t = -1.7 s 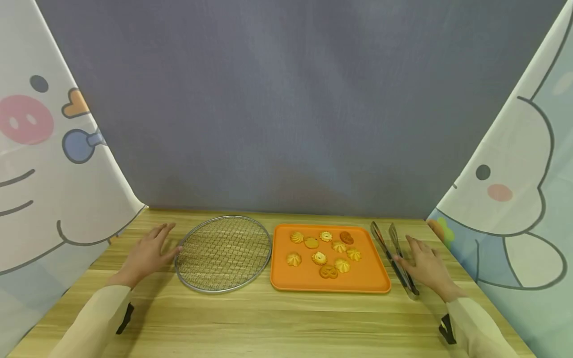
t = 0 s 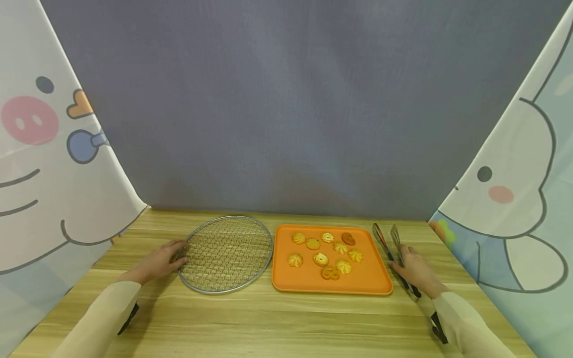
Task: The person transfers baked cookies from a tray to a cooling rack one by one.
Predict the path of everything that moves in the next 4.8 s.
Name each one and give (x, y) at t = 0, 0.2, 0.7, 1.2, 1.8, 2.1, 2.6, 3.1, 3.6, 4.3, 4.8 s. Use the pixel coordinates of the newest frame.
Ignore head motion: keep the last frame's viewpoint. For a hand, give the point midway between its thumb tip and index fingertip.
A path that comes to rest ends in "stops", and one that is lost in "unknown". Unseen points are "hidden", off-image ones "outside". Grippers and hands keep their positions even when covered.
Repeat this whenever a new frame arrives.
metal tongs: (398, 263) (399, 262) (399, 263) (401, 258) (404, 247) (404, 245) (403, 242) (400, 241) (398, 242) (399, 251) (401, 257)
right hand: (400, 260) (400, 260) (400, 259) (405, 256) (410, 247) (409, 247) (405, 242) (400, 243) (399, 246) (400, 257) (400, 263)

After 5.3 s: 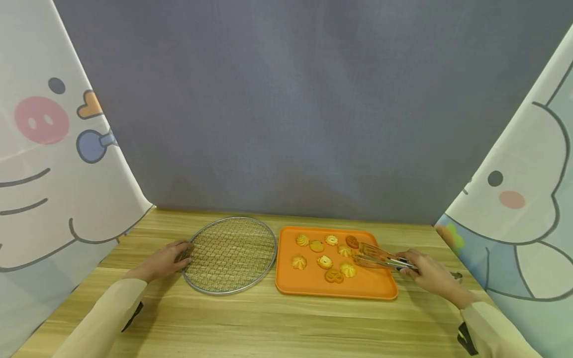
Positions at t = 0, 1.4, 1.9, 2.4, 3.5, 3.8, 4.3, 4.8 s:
metal tongs: (404, 262) (402, 261) (401, 261) (402, 260) (389, 253) (376, 251) (349, 246) (322, 242)
yellow star-shaped cookie: (361, 258) (361, 256) (360, 255) (361, 254) (351, 248) (341, 246) (316, 244) (290, 239)
right hand: (402, 269) (401, 268) (400, 269) (401, 268) (389, 259) (376, 256) (348, 251) (321, 244)

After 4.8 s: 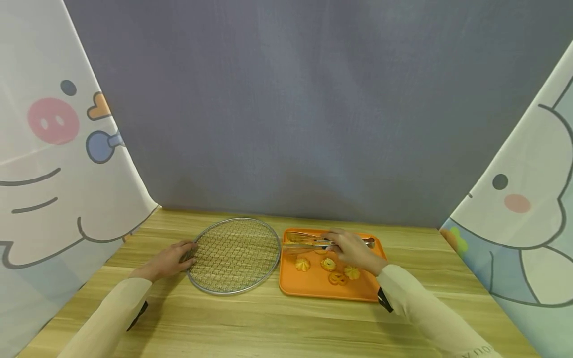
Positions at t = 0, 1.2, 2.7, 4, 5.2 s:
metal tongs: (326, 244) (290, 232) (303, 231) (348, 241) (383, 254)
yellow star-shaped cookie: (294, 241) (263, 231) (262, 240) stops
right hand: (324, 246) (288, 235) (296, 234) (346, 244) (383, 258)

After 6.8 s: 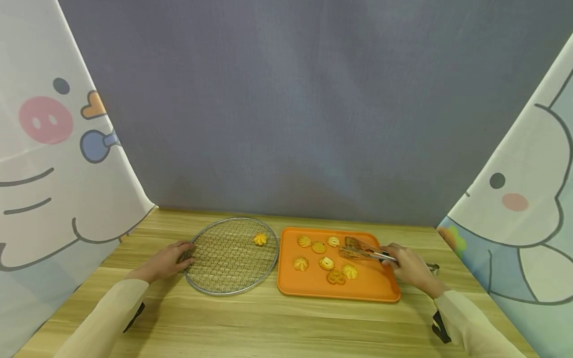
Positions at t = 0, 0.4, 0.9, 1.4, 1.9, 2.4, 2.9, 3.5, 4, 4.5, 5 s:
metal tongs: (383, 256) (383, 256) (382, 256) (382, 255) (382, 253) (380, 255) (381, 256) (381, 256) (373, 248) (353, 244) (330, 245)
yellow star-shaped cookie: (346, 252) (346, 252) (346, 252) (346, 252) (346, 252) (346, 252) (345, 251) (345, 249) (340, 243) (321, 239) (297, 242)
right hand: (385, 261) (385, 261) (382, 260) (384, 260) (384, 258) (381, 260) (383, 262) (384, 260) (375, 254) (354, 249) (328, 249)

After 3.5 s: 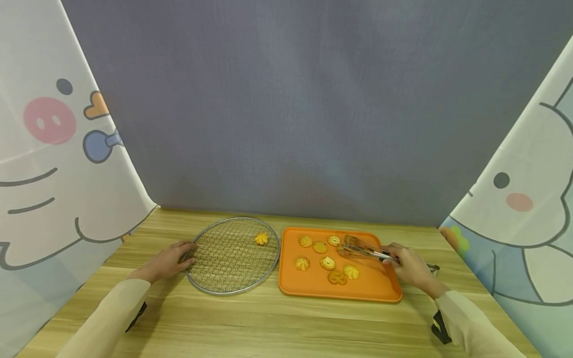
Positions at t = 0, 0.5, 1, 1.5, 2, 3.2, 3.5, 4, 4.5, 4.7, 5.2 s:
metal tongs: (382, 256) (374, 248) (354, 244) (331, 245) (307, 241) (278, 230) (275, 230) (275, 233) (275, 231) (276, 230) (285, 230)
yellow star-shaped cookie: (346, 249) (342, 242) (322, 239) (298, 241) (275, 239) (251, 224) (250, 223) (249, 226) (246, 232) stops
right hand: (385, 260) (376, 253) (355, 248) (329, 249) (306, 244) (276, 231) (272, 233) (272, 234) (273, 232) (275, 232) (284, 232)

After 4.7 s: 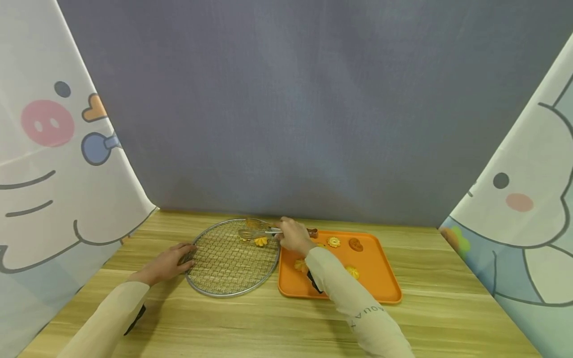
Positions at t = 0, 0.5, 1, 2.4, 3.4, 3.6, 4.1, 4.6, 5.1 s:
metal tongs: (276, 232) (284, 232) (302, 234) (335, 256) (338, 262) stops
right hand: (274, 234) (283, 234) (301, 237) (337, 260) (338, 269) stops

